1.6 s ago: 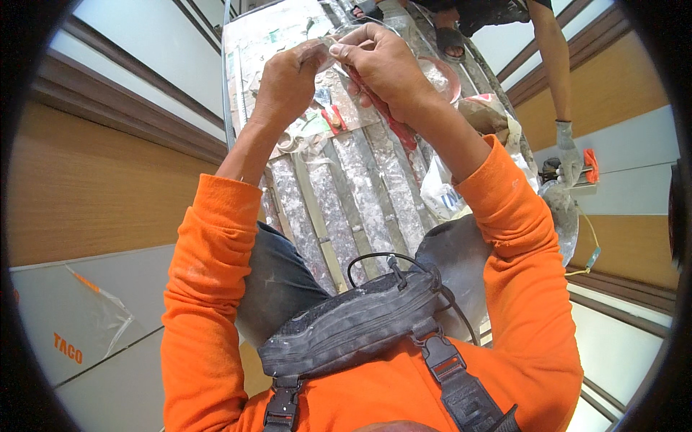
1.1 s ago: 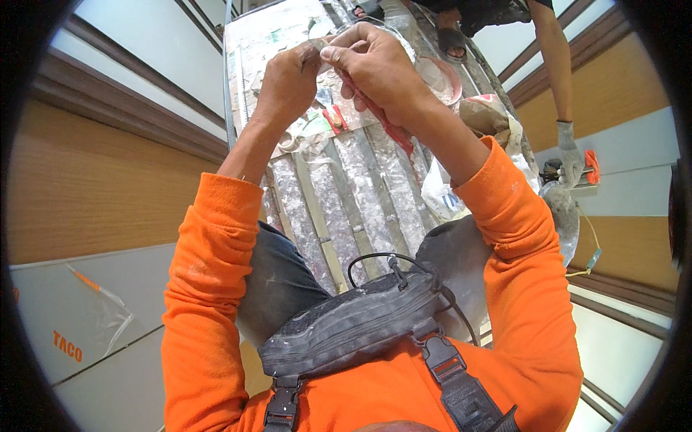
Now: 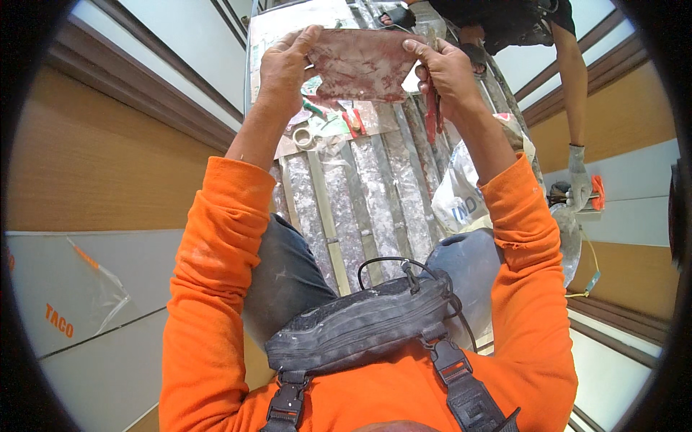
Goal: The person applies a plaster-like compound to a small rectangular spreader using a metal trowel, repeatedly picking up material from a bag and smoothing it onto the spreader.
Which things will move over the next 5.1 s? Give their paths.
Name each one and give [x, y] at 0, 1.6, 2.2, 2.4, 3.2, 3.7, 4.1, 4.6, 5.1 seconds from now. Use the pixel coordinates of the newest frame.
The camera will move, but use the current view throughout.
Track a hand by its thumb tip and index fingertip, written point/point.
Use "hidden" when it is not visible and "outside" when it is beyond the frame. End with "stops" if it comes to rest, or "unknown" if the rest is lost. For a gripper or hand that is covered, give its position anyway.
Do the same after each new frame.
large red plastic spreader: [360, 65] [364, 145] [349, 135] [349, 125] [354, 62] [370, 67] [356, 59] [368, 63] [380, 67]
red utility knife: [431, 103] hidden [408, 101] [414, 99] [415, 97] [415, 98] [429, 95] [438, 106] [428, 80]
left hand: [316, 32]/[319, 35] [365, 47]/[364, 47] [361, 53]/[354, 54] [349, 43]/[344, 39] [308, 43]/[324, 17] [357, 46]/[367, 21] [338, 49]/[341, 44] [367, 57]/[371, 54] [376, 65]/[385, 64]
right hand: [406, 45]/[410, 50] [390, 68]/[386, 52] [377, 51]/[380, 64] [395, 42]/[394, 59] [398, 45]/[398, 54] [392, 47]/[391, 53] [417, 31]/[415, 38] [422, 39]/[426, 40] [417, 40]/[419, 39]

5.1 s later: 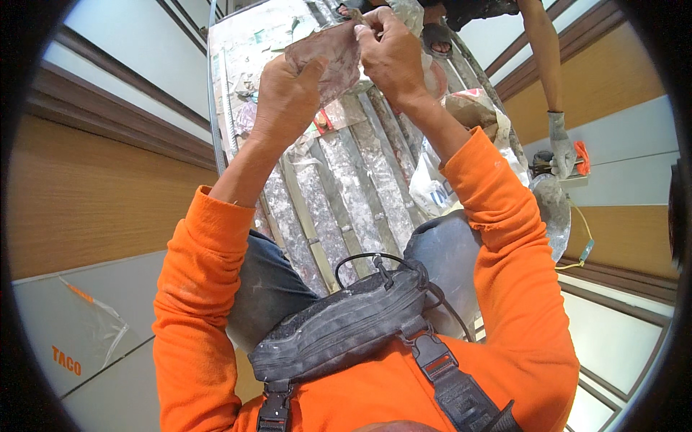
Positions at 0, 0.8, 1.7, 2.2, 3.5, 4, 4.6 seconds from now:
large red plastic spreader: [330, 59] [294, 33] [296, 21] [287, 14] [282, 35] [299, 36] [304, 58]
red utility knife: [383, 64] [341, 8] [374, 10] [354, 6] outside outside [402, 64]
left hand: [324, 58]/[335, 55] [286, 40]/[291, 25] [283, 52]/[306, 28] [285, 50]/[294, 26] [265, 37]/[262, 34] [284, 43]/[280, 41] [276, 45]/[275, 42]
right hand: [366, 25]/[369, 24] [352, 22]/[350, 13] [377, 15]/[380, 17] [359, 15]/[365, 13] [381, 10]/outside [375, 20]/[373, 4] [370, 22]/[366, 20]

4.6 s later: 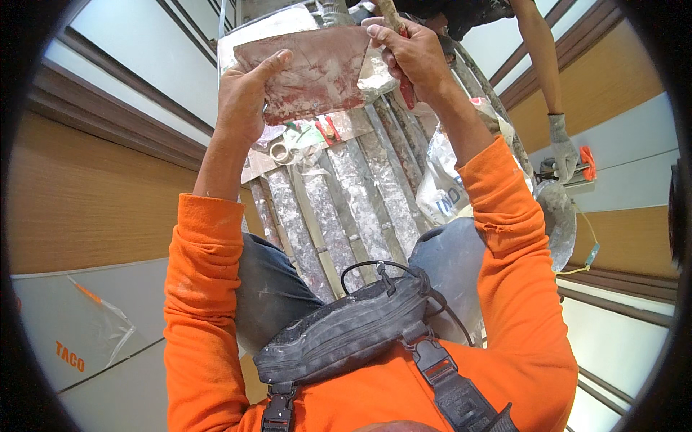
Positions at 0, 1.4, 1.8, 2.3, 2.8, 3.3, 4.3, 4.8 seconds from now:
large red plastic spreader: [310, 71] [258, 122] [240, 116] [233, 120] [265, 94] [286, 81] [325, 40] [319, 75]
red utility knife: [403, 76] [313, 141] [305, 153] [304, 157] [336, 130] [362, 103] [375, 87] [375, 89]
left hand: [284, 59]/[283, 56] [240, 91]/[247, 94] [237, 85]/[249, 91] [230, 82]/[244, 85] [224, 60]/[230, 57] [262, 76]/[268, 67] [350, 98]/[369, 92] [299, 60]/[290, 58]
right hand: [372, 35]/[369, 33] [281, 123]/[282, 134] [266, 105]/[262, 115] [261, 98]/[256, 114] [309, 81]/[310, 85] [343, 55]/[344, 57] [382, 27]/[380, 38] [366, 30]/[368, 46]

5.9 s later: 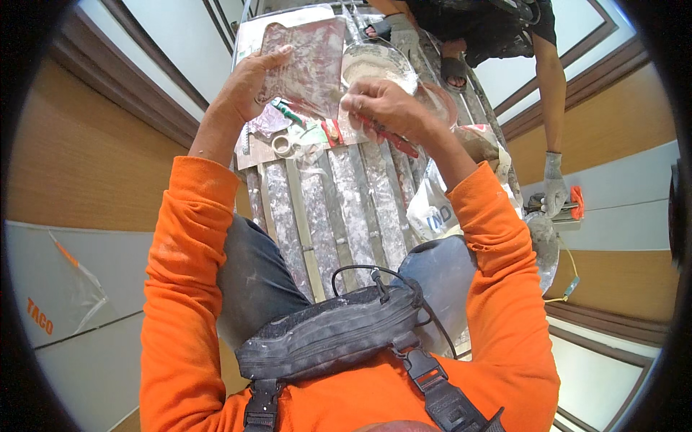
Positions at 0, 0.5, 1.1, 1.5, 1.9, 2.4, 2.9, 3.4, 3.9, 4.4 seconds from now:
large red plastic spreader: [306, 65] [238, 106] [260, 179] [277, 178] stops
small plaster-coated pink spreader: [267, 120] [267, 120] [267, 120] [267, 120] [267, 120] [261, 115] [352, 84] [484, 143] [490, 161] [488, 156]
red utility knife: [387, 134] [388, 76] [409, 101] [415, 98] [414, 146] [420, 128] [416, 86] [522, 213] [516, 183] [509, 179]
left hand: [285, 48]/[293, 54] [228, 106]/[230, 108] [258, 190]/[260, 186] [285, 200]/[296, 210] [252, 141]/[253, 144] [260, 120]/[259, 128] [325, 68]/[334, 68] [459, 124]/[459, 122] [482, 146]/[480, 141] [483, 138]/[481, 135]
right hand: [345, 101]/[352, 114] [383, 89]/[389, 100] [401, 120]/[408, 129] [393, 122]/[402, 131] [396, 132]/[393, 131] [420, 141]/[417, 139] [421, 105]/[417, 101] [530, 186]/[522, 189] [519, 183]/[518, 188] [506, 171]/[508, 178]

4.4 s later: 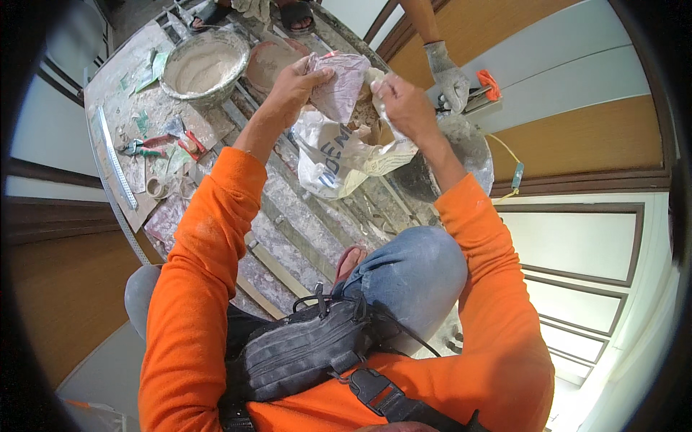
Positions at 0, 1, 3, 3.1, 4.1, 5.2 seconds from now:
small plaster-coated pink spreader: [338, 84] [346, 77] [321, 98] [321, 98] [346, 62] [325, 82]
red utility knife: [382, 95] [376, 95] [351, 103] [351, 103] [394, 100] [367, 105]
left hand: [328, 68]/[328, 64] [338, 63]/[335, 56] [316, 85]/[318, 80] [315, 84]/[318, 79] [308, 63]/[321, 75] [317, 86]/[321, 88]
right hand: [373, 89]/[382, 94] [375, 99]/[380, 99] [364, 108]/[364, 100] [363, 109]/[362, 101] [380, 73]/[379, 84] [370, 109]/[367, 104]

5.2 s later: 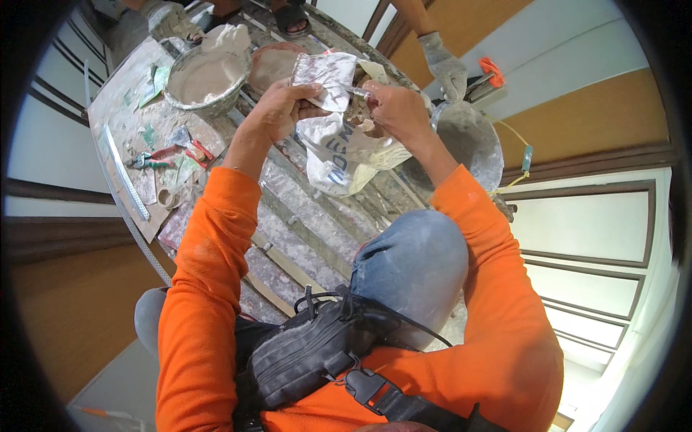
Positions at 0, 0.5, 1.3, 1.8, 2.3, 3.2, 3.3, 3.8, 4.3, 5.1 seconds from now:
small plaster-coated pink spreader: [324, 80] [322, 89] [322, 96] [323, 96] [308, 75] [323, 69] [325, 65] [310, 57] [321, 62] [308, 55]
red utility knife: [369, 98] [360, 88] [360, 92] [369, 90] [367, 73] [359, 77] [358, 78] [357, 81] [356, 83] hidden
left hand: [317, 84]/[321, 86] [312, 87]/[316, 90] [308, 93]/[313, 97] [307, 95]/[310, 96] [299, 82]/[294, 69] [316, 75]/[318, 75] [317, 71]/[318, 71] [306, 64]/[307, 66] [314, 67]/[316, 69] [299, 65]/[302, 64]
right hand: [372, 103]/[369, 98] [368, 96]/[369, 93] [366, 103]/[365, 98] [373, 97]/[370, 93] [367, 82]/[371, 79] [367, 99]/[359, 89] [369, 91]/[363, 80] [355, 116]/[348, 109] [366, 94]/[359, 87] [357, 99]/[352, 87]

